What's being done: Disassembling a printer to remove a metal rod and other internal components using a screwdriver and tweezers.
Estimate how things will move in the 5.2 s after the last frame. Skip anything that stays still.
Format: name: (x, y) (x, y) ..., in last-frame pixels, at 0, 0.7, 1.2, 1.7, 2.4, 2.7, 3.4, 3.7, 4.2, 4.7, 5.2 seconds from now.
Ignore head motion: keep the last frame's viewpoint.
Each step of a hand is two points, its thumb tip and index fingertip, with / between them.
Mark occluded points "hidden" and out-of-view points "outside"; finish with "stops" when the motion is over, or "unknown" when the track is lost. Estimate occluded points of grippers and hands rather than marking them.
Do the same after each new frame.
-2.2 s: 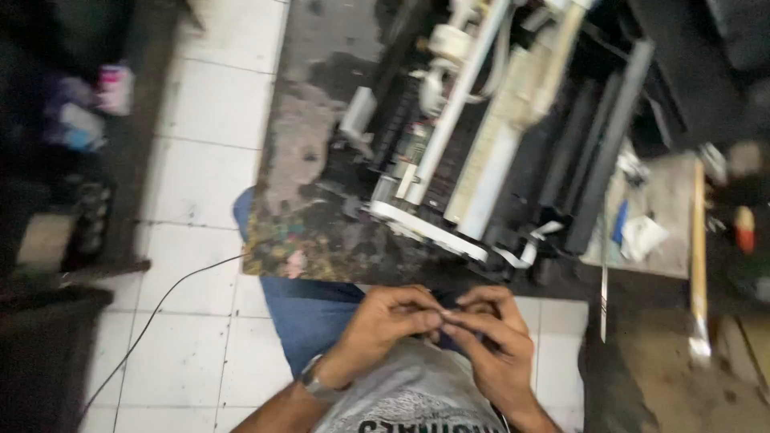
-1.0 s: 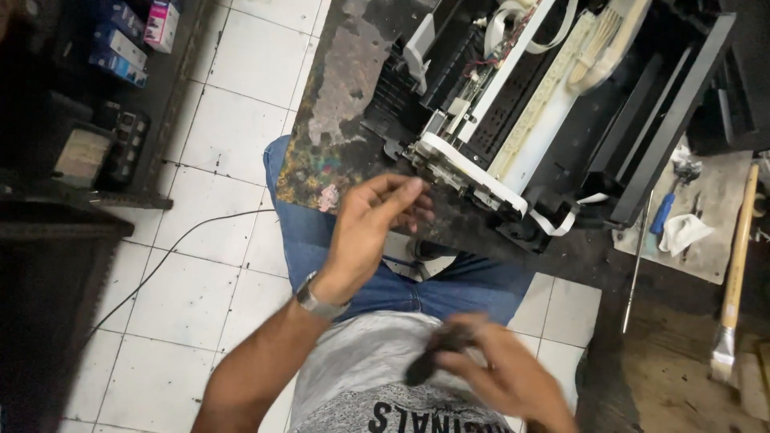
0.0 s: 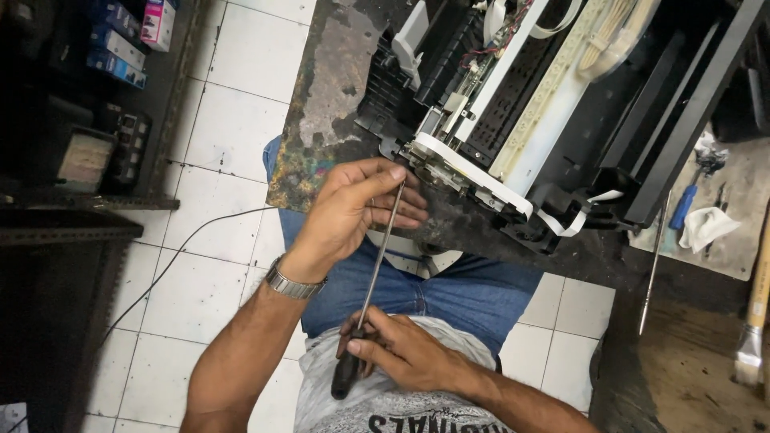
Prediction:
long screwdriver with black handle: (367, 298) (359, 295) (356, 290) (352, 288) (349, 294) (351, 296) (349, 302) stops
left hand: (407, 173)/(419, 187) (421, 179)/(429, 195) (427, 176)/(432, 190) (425, 175)/(433, 189) (427, 175)/(434, 188) (427, 173)/(432, 189) (429, 173)/(429, 194) (427, 175)/(431, 194) (425, 184)/(430, 195) (430, 182)/(428, 191) (426, 183)/(437, 204)
right hand: (350, 343)/(344, 335) (335, 336)/(334, 324) (328, 331)/(329, 317) (320, 331)/(328, 313) (321, 327)/(329, 312) (325, 332)/(328, 312) (326, 336)/(330, 317) (326, 333)/(333, 314) (334, 322)/(314, 297) (358, 268)/(349, 269) (365, 264)/(342, 256)

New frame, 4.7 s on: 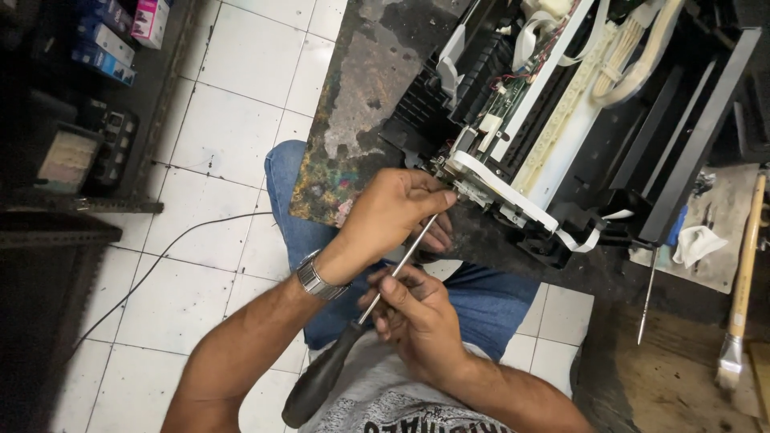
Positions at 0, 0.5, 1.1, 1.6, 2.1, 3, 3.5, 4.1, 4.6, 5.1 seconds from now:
long screwdriver with black handle: (368, 310) (372, 315) (377, 312) (371, 312) (370, 306) (370, 307) (381, 320) (371, 315) (365, 300) (360, 297)
left hand: (457, 196)/(453, 204) (455, 198)/(463, 218) (463, 201)/(452, 218) (314, 355)/(362, 365) (337, 351)/(364, 356) (313, 339)/(375, 341) (367, 383)/(357, 334) (346, 375)/(351, 326) (304, 336)/(350, 310) (336, 349)/(342, 304)
right hand: (384, 280)/(371, 280) (393, 276)/(365, 267) (406, 257)/(387, 263) (402, 257)/(387, 260) (542, 175)/(543, 140) (511, 157)/(492, 134) (511, 157)/(495, 133) (512, 159)/(497, 135) (512, 159)/(495, 134) (516, 122)/(488, 112)

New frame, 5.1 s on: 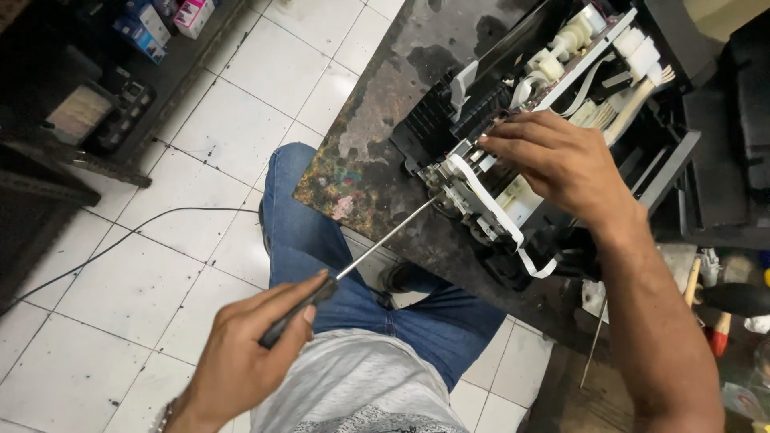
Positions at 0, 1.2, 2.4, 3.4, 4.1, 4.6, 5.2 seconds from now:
long screwdriver with black handle: (344, 272) (307, 166) (309, 170) (311, 173) (310, 167) (306, 169) (312, 178)
opened black printer: (552, 149) (551, 119) (554, 117) stops
left hand: (312, 314)/(327, 275) (265, 189)/(250, 165) (257, 156)/(281, 170) (271, 189)/(279, 182) (269, 177)/(278, 188) (256, 154)/(279, 176) (279, 201)/(282, 184)
right hand: (504, 155)/(482, 141) (484, 106)/(479, 95) (480, 109)/(478, 94) stops

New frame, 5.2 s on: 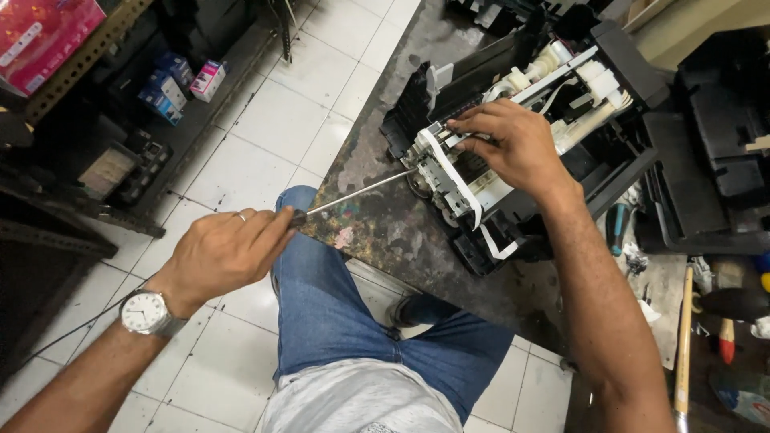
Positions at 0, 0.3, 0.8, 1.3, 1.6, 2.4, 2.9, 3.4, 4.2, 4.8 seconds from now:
left hand: (288, 231)/(290, 216) (277, 200)/(289, 218) (286, 233)/(287, 210) (280, 207)/(281, 225) (287, 220)/(291, 204) (289, 223)/(278, 220) (284, 193)/(295, 223) (282, 224)/(279, 213) (282, 223)/(288, 204) (289, 205)/(286, 224)

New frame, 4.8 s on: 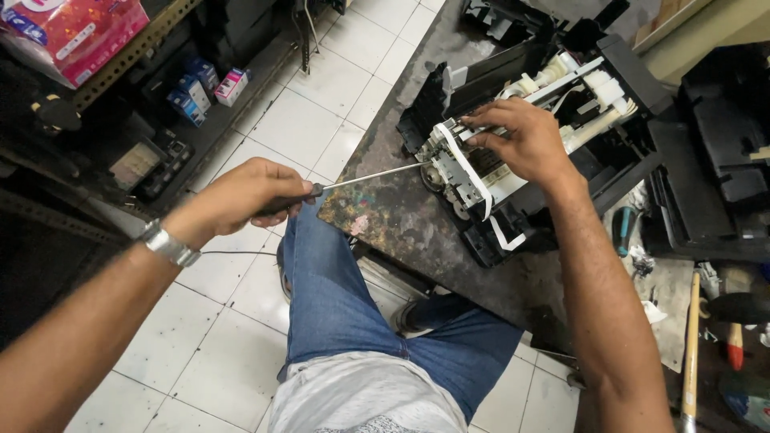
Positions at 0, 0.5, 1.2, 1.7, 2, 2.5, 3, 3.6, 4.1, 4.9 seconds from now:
left hand: (313, 188)/(309, 206) (311, 199)/(308, 199) (303, 212)/(315, 194) (311, 188)/(309, 205) (309, 204)/(302, 195) (307, 193)/(314, 202) (313, 192)/(319, 196) (308, 186)/(310, 197) (317, 212)/(319, 204) (314, 202)/(319, 212)

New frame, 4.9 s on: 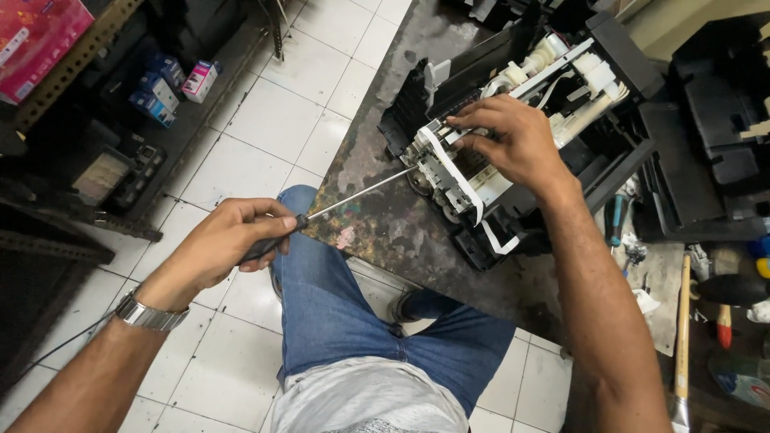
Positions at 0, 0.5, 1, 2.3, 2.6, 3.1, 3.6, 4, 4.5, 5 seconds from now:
left hand: (293, 222)/(299, 230) (298, 221)/(299, 222) (291, 235)/(301, 216) (269, 249)/(271, 271) (271, 256)/(274, 246) (279, 273)/(280, 229) (269, 275)/(280, 241) (279, 268)/(279, 237) (253, 241)/(248, 227) (276, 269)/(282, 235)
right hand: (454, 141)/(455, 128) (454, 141)/(456, 129) (454, 141)/(456, 131) (439, 148)/(437, 137) (460, 141)/(454, 122) stops

